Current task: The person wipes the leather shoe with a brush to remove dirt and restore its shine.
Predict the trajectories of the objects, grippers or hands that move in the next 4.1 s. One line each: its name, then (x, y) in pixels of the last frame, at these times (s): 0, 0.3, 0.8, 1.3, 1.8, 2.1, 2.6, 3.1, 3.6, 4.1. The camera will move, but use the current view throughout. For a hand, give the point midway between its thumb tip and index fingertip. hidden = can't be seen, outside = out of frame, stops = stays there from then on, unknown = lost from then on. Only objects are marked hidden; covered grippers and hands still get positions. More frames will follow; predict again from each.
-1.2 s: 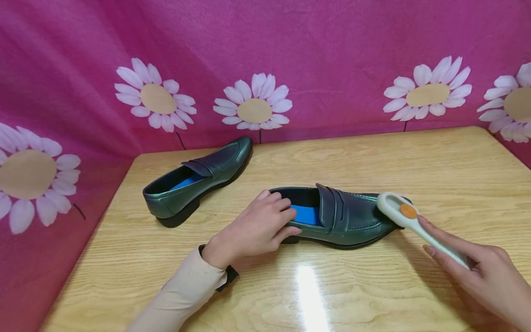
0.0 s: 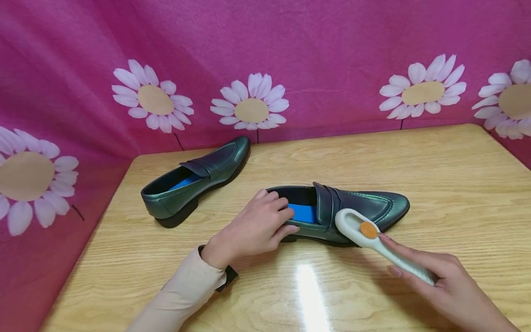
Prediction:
dark green leather loafer: (330, 217) (332, 216) (328, 212) (333, 216) (328, 214) (333, 212) (332, 205) (318, 227) (331, 226) (331, 217)
white shoe brush with orange button: (380, 244) (357, 269) (372, 244) (428, 213) (375, 244) (359, 255) (367, 244) (362, 232) (352, 220) (365, 206)
left hand: (295, 225) (295, 224) (295, 225) (295, 224) (295, 224) (294, 225) (287, 206) (269, 200) stops
right hand: (381, 250) (363, 268) (377, 246) (422, 218) (376, 250) (365, 258) (370, 252) (367, 241) (358, 228) (365, 215)

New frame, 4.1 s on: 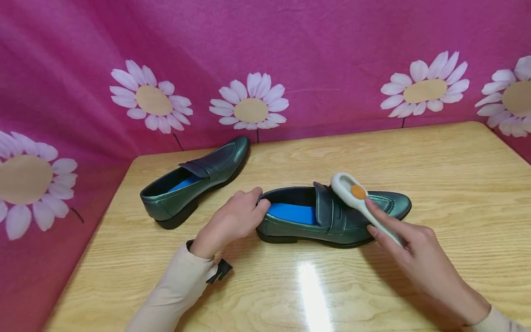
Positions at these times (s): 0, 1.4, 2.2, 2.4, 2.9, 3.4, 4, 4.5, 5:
dark green leather loafer: (332, 218) (332, 217) (332, 217) (332, 217) (343, 207) (332, 217) stops
white shoe brush with orange button: (366, 207) (400, 200) (361, 192) (349, 191) (338, 224) (357, 194) (408, 211) (359, 197) (349, 202)
right hand: (366, 215) (403, 204) (364, 194) (351, 193) (341, 226) (360, 197) (405, 216) (363, 200) (351, 204)

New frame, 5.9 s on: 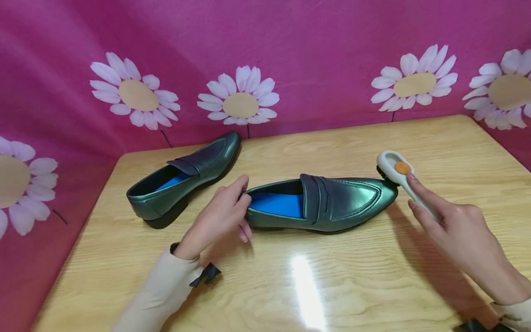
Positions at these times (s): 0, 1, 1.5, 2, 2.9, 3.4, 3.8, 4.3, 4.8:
dark green leather loafer: (320, 204) (316, 208) (314, 211) (316, 235) (328, 219) (330, 219) (329, 218) (321, 221) (329, 218)
white shoe brush with orange button: (408, 184) (406, 203) (410, 228) (404, 225) (387, 231) (422, 222) (378, 233) (360, 237) (378, 220)
left hand: (256, 197) (237, 210) (242, 214) (252, 265) (274, 265) (272, 270) stops
right hand: (407, 189) (405, 215) (410, 230) (409, 224) (388, 236) (419, 226) (378, 242) (360, 249) (370, 229)

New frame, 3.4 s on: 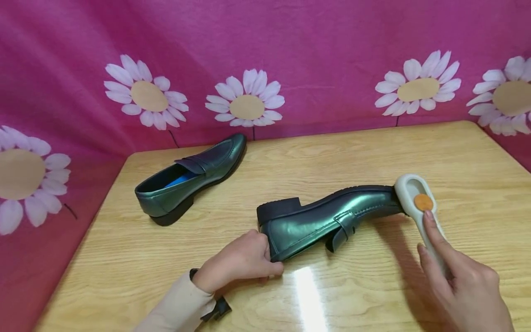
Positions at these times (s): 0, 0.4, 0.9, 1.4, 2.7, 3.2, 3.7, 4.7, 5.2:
dark green leather loafer: (334, 219) (332, 218) (324, 220) (332, 218) (329, 218) (338, 213) (340, 202) (338, 212) (332, 217)
white shoe brush with orange button: (426, 222) (381, 232) (363, 236) (381, 220) (370, 225) (342, 248) (350, 236) (338, 244) (321, 244)
right hand: (422, 227) (381, 240) (363, 247) (373, 228) (367, 239) (341, 258) (353, 249) (336, 256) (321, 259)

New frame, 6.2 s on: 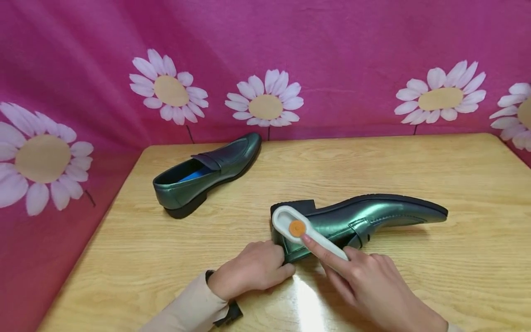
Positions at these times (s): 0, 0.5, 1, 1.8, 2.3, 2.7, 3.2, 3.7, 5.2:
dark green leather loafer: (346, 220) (346, 219) (346, 217) (346, 219) (347, 218) (347, 219) (346, 218) (347, 219) (304, 208)
white shoe brush with orange button: (309, 237) (310, 255) (317, 243) (320, 261) (326, 260) (322, 261) (330, 244) (324, 253) (341, 265)
left hand: (285, 270) (288, 272) (286, 273) (284, 273) (283, 273) (283, 273) (284, 273) (284, 273) (248, 204)
right hand: (313, 251) (320, 271) (324, 252) (332, 274) (336, 275) (332, 276) (335, 265) (332, 271) (352, 267)

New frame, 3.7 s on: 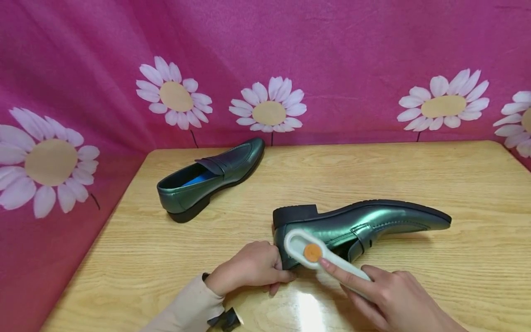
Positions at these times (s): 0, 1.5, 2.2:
dark green leather loafer: (349, 225) (307, 213) (252, 192)
white shoe brush with orange button: (326, 259) (344, 272) (430, 233)
left hand: (286, 279) (250, 208) (212, 203)
right hand: (335, 277) (354, 273) (431, 243)

